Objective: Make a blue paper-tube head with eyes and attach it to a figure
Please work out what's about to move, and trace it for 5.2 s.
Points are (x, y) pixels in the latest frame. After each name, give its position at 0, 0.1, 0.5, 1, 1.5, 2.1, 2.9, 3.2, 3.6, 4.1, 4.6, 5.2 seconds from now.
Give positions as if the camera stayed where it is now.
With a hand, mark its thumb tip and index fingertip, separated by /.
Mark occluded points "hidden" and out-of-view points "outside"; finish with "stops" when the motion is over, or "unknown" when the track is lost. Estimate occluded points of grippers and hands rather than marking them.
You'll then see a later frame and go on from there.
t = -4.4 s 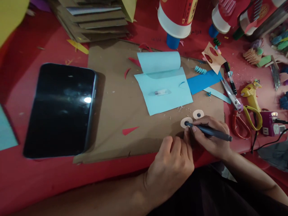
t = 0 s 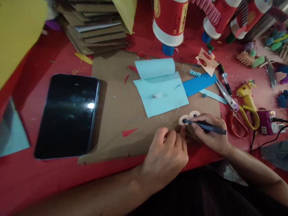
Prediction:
gray marker pen: (207, 127) (207, 127) (207, 126) (211, 127) (208, 127) (208, 125) (210, 124) (224, 120) (225, 115) (220, 120) (214, 120) (231, 117)
left hand: (181, 134)/(176, 143) (182, 134)/(175, 144) (182, 133)/(175, 142) (183, 133)/(176, 143) (184, 133)/(176, 141) (183, 133)/(178, 136) (184, 134)/(180, 132) (186, 136)/(183, 128) (185, 135)/(185, 128) (185, 132)/(184, 125) (182, 132)/(183, 127) (190, 135)/(192, 131)
right hand: (192, 124)/(189, 124) (192, 123)/(189, 124) (193, 124)/(191, 124) (196, 123)/(193, 125) (195, 123)/(192, 124) (195, 121)/(193, 123) (196, 121)/(194, 123) (210, 114)/(207, 117) (215, 109)/(212, 112) (206, 113)/(204, 117) (200, 115)/(198, 118) (219, 109)/(216, 113)

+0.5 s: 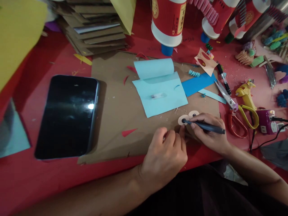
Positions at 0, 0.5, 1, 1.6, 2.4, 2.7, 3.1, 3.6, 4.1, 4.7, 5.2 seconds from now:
gray marker pen: (206, 126) (211, 126) (208, 126) (207, 125) (209, 124) (223, 120) (224, 115) (219, 119) (213, 120) (230, 117) (227, 117)
left hand: (181, 133)/(174, 142) (182, 133)/(175, 143) (183, 133)/(175, 141) (182, 133)/(177, 136) (184, 134)/(180, 132) (185, 136)/(182, 128) (185, 135)/(184, 127) (184, 132)/(184, 125) (181, 132)/(183, 127) (189, 135)/(191, 131) (183, 122)/(185, 118)
right hand: (192, 123)/(190, 124) (195, 123)/(192, 125) (194, 122)/(192, 124) (194, 121)/(192, 123) (195, 120)/(193, 122) (209, 114)/(206, 116) (214, 108)/(211, 112) (205, 113)/(203, 117) (199, 115)/(198, 118) (217, 109)/(215, 113) (214, 110)/(212, 114)

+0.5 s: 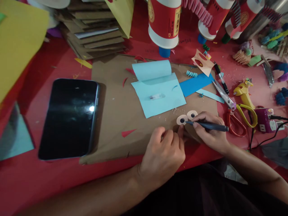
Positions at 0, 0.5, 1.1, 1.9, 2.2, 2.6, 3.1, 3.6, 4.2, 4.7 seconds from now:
gray marker pen: (208, 125) (206, 126) (205, 124) (207, 123) (220, 119) (222, 114) (216, 118) (211, 119) (227, 116) (225, 116)
left hand: (181, 132)/(174, 142) (181, 132)/(174, 141) (180, 133)/(176, 136) (182, 134)/(179, 131) (183, 135)/(181, 128) (183, 134)/(182, 127) (183, 132)/(182, 125) (180, 131)/(181, 127) (188, 134)/(190, 131) (181, 122)/(183, 118)
right hand: (193, 123)/(191, 125) (192, 122)/(190, 123) (192, 121)/(190, 123) (194, 120)/(192, 122) (206, 113)/(204, 116) (211, 108)/(209, 111) (203, 113)/(201, 117) (197, 115)/(195, 117) (215, 108)/(213, 112) (211, 110)/(210, 113)

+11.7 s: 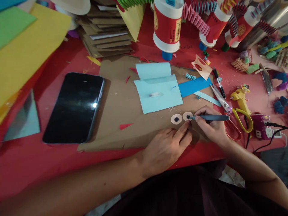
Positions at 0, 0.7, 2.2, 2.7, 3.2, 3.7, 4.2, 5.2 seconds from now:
gray marker pen: (210, 118) (208, 118) (209, 117) (208, 117) (211, 116) (213, 114) (216, 114) (245, 192)
left hand: (180, 138)/(189, 132) (179, 138)/(189, 132) (181, 138)/(188, 133) (180, 138)/(188, 133) (180, 139)/(188, 134) (181, 142)/(190, 136) (189, 165)/(177, 170) (204, 201)/(222, 207)
right hand: (196, 117)/(195, 119) (195, 118)/(194, 119) (194, 115)/(194, 117) (194, 115)/(193, 117) (197, 114)/(196, 117) (199, 111)/(199, 115) (199, 109)/(200, 113) (221, 173)/(205, 164)

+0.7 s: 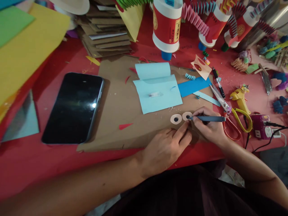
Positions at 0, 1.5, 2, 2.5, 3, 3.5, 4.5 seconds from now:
gray marker pen: (208, 118) (208, 117) (207, 117) (210, 116) (213, 114) (215, 113) (244, 191)
left hand: (179, 138)/(188, 132) (181, 138)/(188, 133) (180, 138)/(188, 133) (180, 139)/(188, 134) (181, 142)/(189, 136) (189, 165)/(177, 170) (204, 201)/(221, 207)
right hand: (195, 118)/(194, 119) (194, 115)/(193, 117) (194, 115)/(193, 117) (197, 114)/(196, 117) (198, 111)/(198, 115) (199, 109)/(199, 113) (220, 173)/(205, 164)

